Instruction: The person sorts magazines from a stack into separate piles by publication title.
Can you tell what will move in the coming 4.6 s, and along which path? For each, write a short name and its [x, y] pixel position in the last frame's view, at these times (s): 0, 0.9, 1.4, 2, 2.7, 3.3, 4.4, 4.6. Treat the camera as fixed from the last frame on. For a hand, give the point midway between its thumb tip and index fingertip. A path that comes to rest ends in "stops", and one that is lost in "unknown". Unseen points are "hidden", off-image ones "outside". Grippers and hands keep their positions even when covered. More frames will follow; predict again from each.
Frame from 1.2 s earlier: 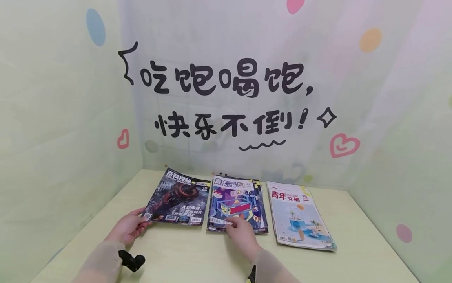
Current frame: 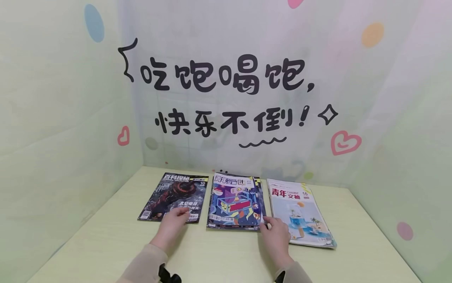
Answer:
colorful cartoon-covered magazine: [234, 201] [235, 201] [235, 202] [235, 204] [233, 208] [233, 210] stops
left hand: [181, 210] [204, 215] [205, 217] [202, 222] [200, 226] stops
right hand: [254, 220] [253, 221] [254, 221] [253, 225] [252, 229] stops

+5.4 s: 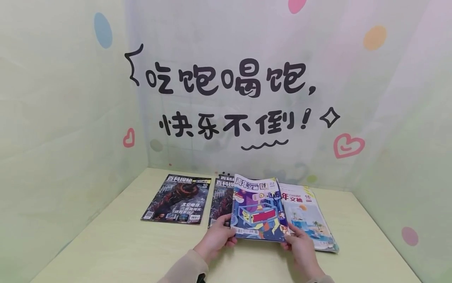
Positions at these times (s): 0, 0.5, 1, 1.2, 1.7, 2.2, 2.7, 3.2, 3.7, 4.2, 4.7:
colorful cartoon-covered magazine: [259, 208] [292, 213] [302, 222] stops
dark-covered science magazine: [225, 205] [225, 205] [225, 205] [225, 205] [225, 205] [225, 205] [225, 205] [240, 205] [238, 205] [237, 208] [236, 210]
left hand: [226, 222] [260, 224] [274, 235] [275, 236] [272, 235] [257, 224] [226, 213] [204, 217] [203, 221] stops
right hand: [279, 228] [315, 232] [328, 242] [328, 243] [329, 240] [302, 223] [266, 218] [256, 225] [255, 227] stops

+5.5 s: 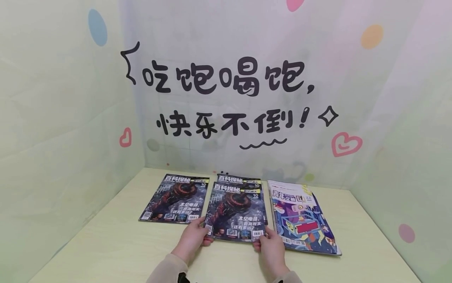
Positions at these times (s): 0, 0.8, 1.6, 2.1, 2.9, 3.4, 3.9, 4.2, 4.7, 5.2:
dark-covered science magazine: [236, 212] [236, 211] [209, 201] [180, 198] [174, 204] stops
left hand: [199, 223] [199, 223] [170, 217] [141, 214] [131, 216] [134, 211] [173, 208] [193, 212] [204, 214] [204, 215]
right hand: [256, 231] [254, 231] [228, 222] [198, 216] [188, 224] [191, 225] [214, 222] [233, 221] [251, 221] [253, 219]

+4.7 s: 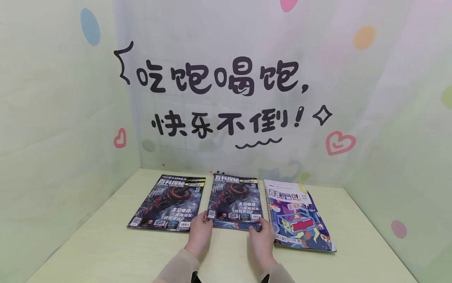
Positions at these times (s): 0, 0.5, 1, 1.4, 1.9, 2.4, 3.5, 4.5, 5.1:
dark-covered science magazine: [235, 199] [236, 199] [235, 204] [234, 208] [235, 210] [234, 211] [233, 214] [233, 211] [220, 205]
left hand: [201, 214] [200, 215] [201, 219] [197, 226] [197, 225] [199, 225] [197, 225] [197, 224] [181, 220]
right hand: [248, 220] [249, 218] [249, 223] [253, 228] [256, 227] [258, 229] [255, 233] [254, 231] [240, 226]

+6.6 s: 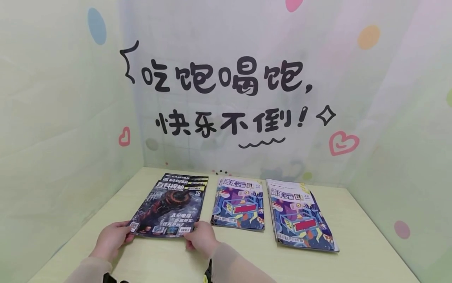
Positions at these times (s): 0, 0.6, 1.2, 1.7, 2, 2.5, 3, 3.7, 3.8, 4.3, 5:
colorful cartoon-covered magazine: [238, 204] [238, 204] [238, 204] [238, 204] [238, 204] [251, 203] [252, 199] [249, 198] [249, 198] [247, 200] [247, 205]
left hand: [125, 224] [138, 211] [183, 208] [205, 211] [211, 214] [212, 215] [211, 215] [208, 214] [207, 215] [206, 217] [206, 218]
right hand: [181, 230] [194, 225] [220, 219] [239, 217] [246, 217] [247, 220] [247, 222] [248, 223] [248, 223] [249, 223] [252, 222]

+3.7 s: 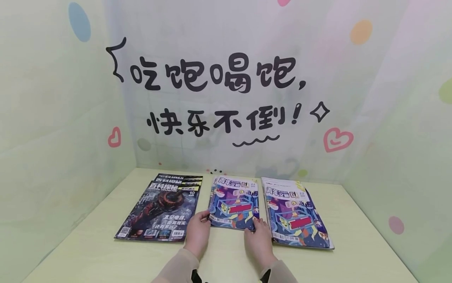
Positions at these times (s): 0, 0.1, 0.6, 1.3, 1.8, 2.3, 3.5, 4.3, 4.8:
colorful cartoon-covered magazine: [234, 203] [234, 203] [233, 206] [232, 211] [231, 211] [230, 210] [230, 207] [229, 214] [239, 206]
right hand: [243, 222] [243, 222] [244, 222] [247, 222] [245, 220] [246, 217] [246, 219] [247, 225] [261, 222]

